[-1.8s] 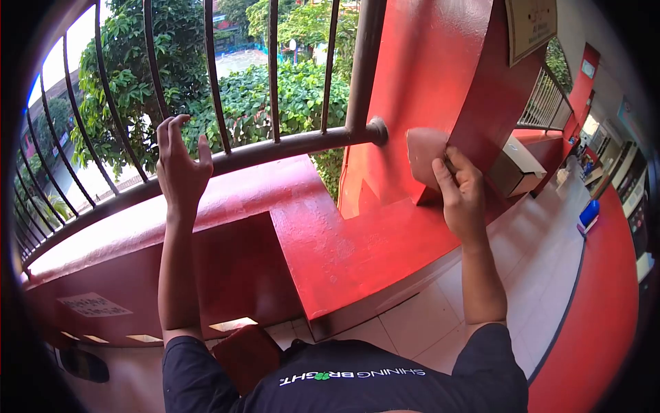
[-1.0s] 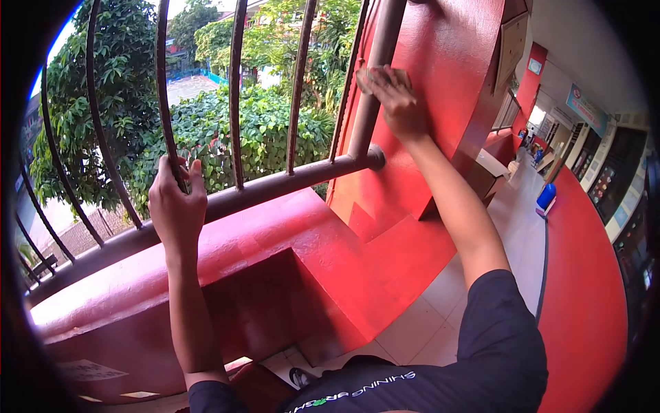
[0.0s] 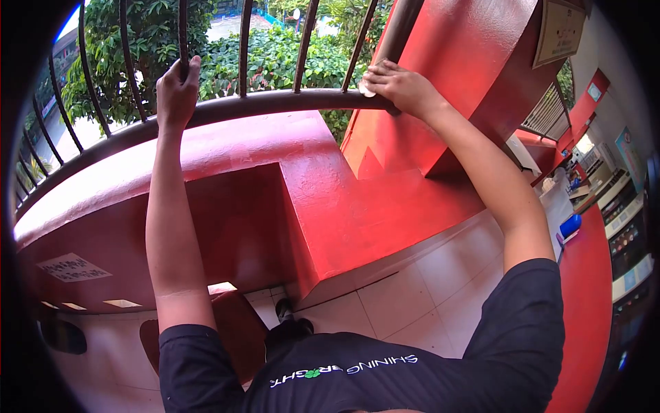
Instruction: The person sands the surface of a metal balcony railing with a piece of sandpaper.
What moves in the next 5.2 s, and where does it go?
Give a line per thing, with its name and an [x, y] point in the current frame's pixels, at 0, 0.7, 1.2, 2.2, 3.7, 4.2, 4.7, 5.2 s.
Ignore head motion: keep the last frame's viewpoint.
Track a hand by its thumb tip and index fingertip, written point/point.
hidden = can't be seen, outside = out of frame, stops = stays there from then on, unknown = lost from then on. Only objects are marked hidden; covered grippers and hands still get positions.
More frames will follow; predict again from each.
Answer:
piece of sandpaper: [370, 83] [391, 29] [367, 72] [385, 20] [397, 0] outside outside [393, 15]
left hand: [197, 58]/[192, 78] [198, 59]/[192, 75] [110, 138]/[103, 130] [103, 133]/[102, 128] [320, 108]/[322, 100] stops
right hand: [387, 72]/[370, 64] [390, 54]/[380, 39] [382, 74]/[366, 68] [393, 42]/[383, 36] outside [408, 14]/[388, 13] [417, 18]/[405, 4] [411, 21]/[397, 16]

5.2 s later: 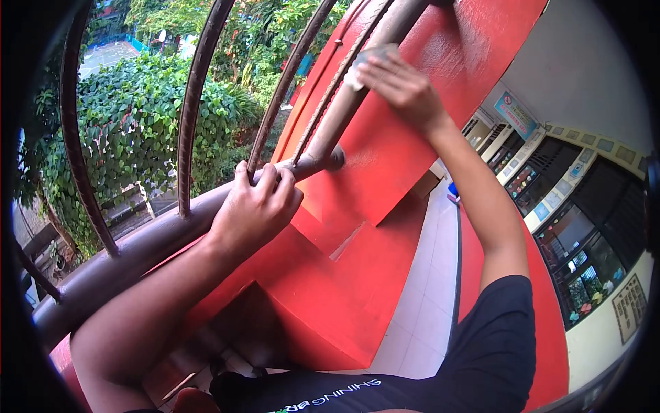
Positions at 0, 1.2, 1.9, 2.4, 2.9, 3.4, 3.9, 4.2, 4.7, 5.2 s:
piece of sandpaper: [363, 68] hidden [358, 63] [373, 43] [387, 25] [401, 9] [393, 8] [396, 5] [374, 43] [391, 36]
right hand: [385, 79]/[369, 70] [401, 25]/[397, 20] [361, 92]/[353, 82] [373, 37]/[370, 31] [397, 5]/[395, 1] [384, 24]/[379, 19] [376, 33]/[376, 30] [385, 22]/[381, 14] [371, 72]/[361, 58] [369, 71]/[361, 54]

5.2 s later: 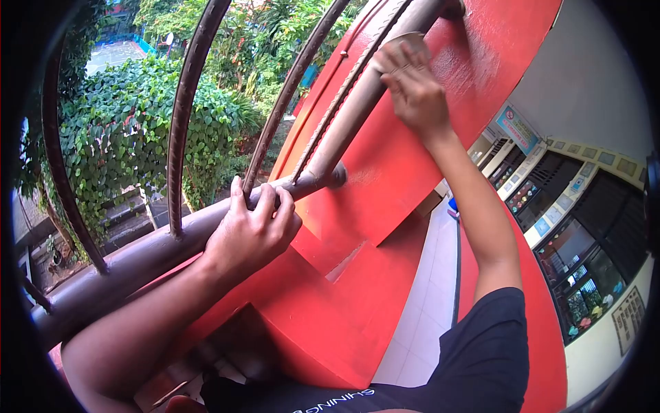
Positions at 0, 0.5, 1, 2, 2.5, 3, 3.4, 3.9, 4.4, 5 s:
piece of sandpaper: [400, 50] [402, 57] [344, 121] [373, 90] [390, 93] [360, 96] [380, 65] [429, 9] [426, 5] [447, 26]
right hand: [375, 86]/[368, 67] [389, 81]/[380, 65] [347, 141]/[333, 127] [361, 119]/[353, 102] [374, 120]/[368, 99] [366, 120]/[347, 103] [375, 92]/[363, 79] [412, 22]/[407, 17] [416, 31]/[406, 20] [448, 29]/[436, 29]

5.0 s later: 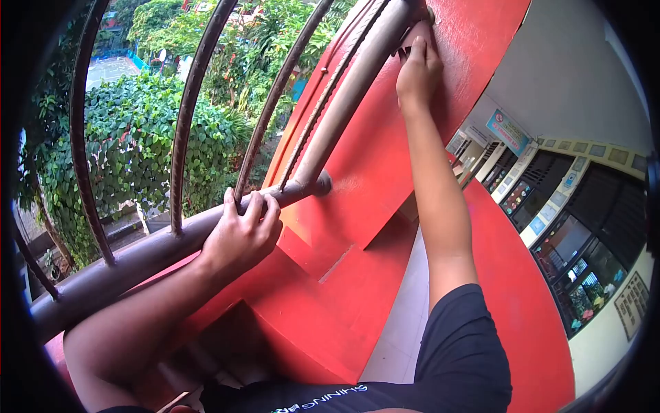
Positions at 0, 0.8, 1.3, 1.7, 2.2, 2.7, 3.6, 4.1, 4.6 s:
piece of sandpaper: [416, 37] [409, 38] [403, 53] [402, 55] [368, 101] [352, 126] [354, 120] [354, 130] [320, 178]
right hand: [415, 40]/[406, 40] [414, 40]/[392, 30] [439, 33]/[390, 20] [453, 32]/[401, 18] [400, 74]/[349, 71] [393, 80]/[321, 102] [406, 96]/[350, 83] [403, 100]/[344, 98] [342, 147]/[329, 142]

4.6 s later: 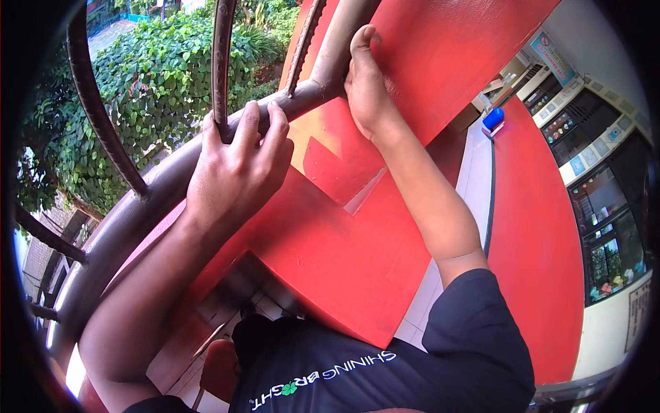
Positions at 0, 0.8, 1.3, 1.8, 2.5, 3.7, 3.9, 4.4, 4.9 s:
piece of sandpaper: [346, 74] [373, 35] [353, 74] [362, 56] [375, 36] [340, 23] [351, 38] [382, 18] outside
right hand: [375, 29]/[355, 29] [401, 9]/outside [368, 28]/[346, 41] [373, 23]/[340, 45] [367, 38]/[361, 18] [307, 54]/[351, 11] [313, 61]/[365, 18] [335, 37]/[383, 12] outside

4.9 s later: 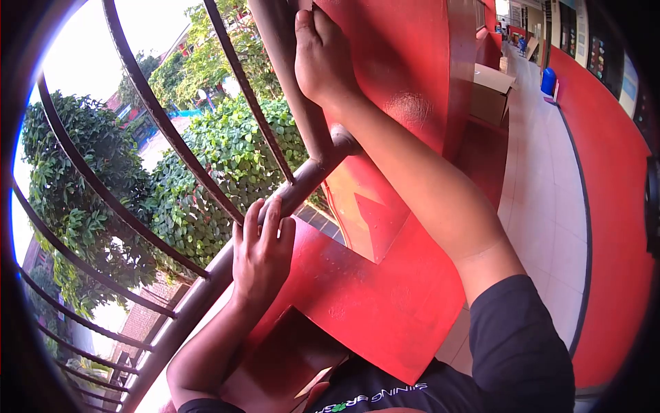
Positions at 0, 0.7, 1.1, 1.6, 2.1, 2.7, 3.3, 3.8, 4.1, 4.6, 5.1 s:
piece of sandpaper: [309, 10] [314, 47] [317, 66] [307, 67] [317, 77] [303, 60] [312, 65] [318, 69] [309, 50] [316, 87] [322, 128]
left hand: [283, 232]/[281, 227] [260, 77]/[251, 86] [254, 78]/[251, 93] [254, 78]/[249, 92] [252, 81]/[242, 96] [253, 81]/[245, 96] [251, 84]/[246, 95] [251, 83]/[246, 97] [253, 85]/[249, 98] [257, 83]/[251, 97] [250, 87]/[249, 98]
right hand: [300, 17]/[294, 45] [300, 20]/[291, 51] [299, 7]/[289, 34] [271, 68]/[293, 84] [279, 84]/[293, 78] [303, 43]/[288, 93] [295, 23]/[300, 55] [305, 14]/[284, 45] outside/[277, 20] [290, 55]/[297, 78] [323, 115]/[336, 151]

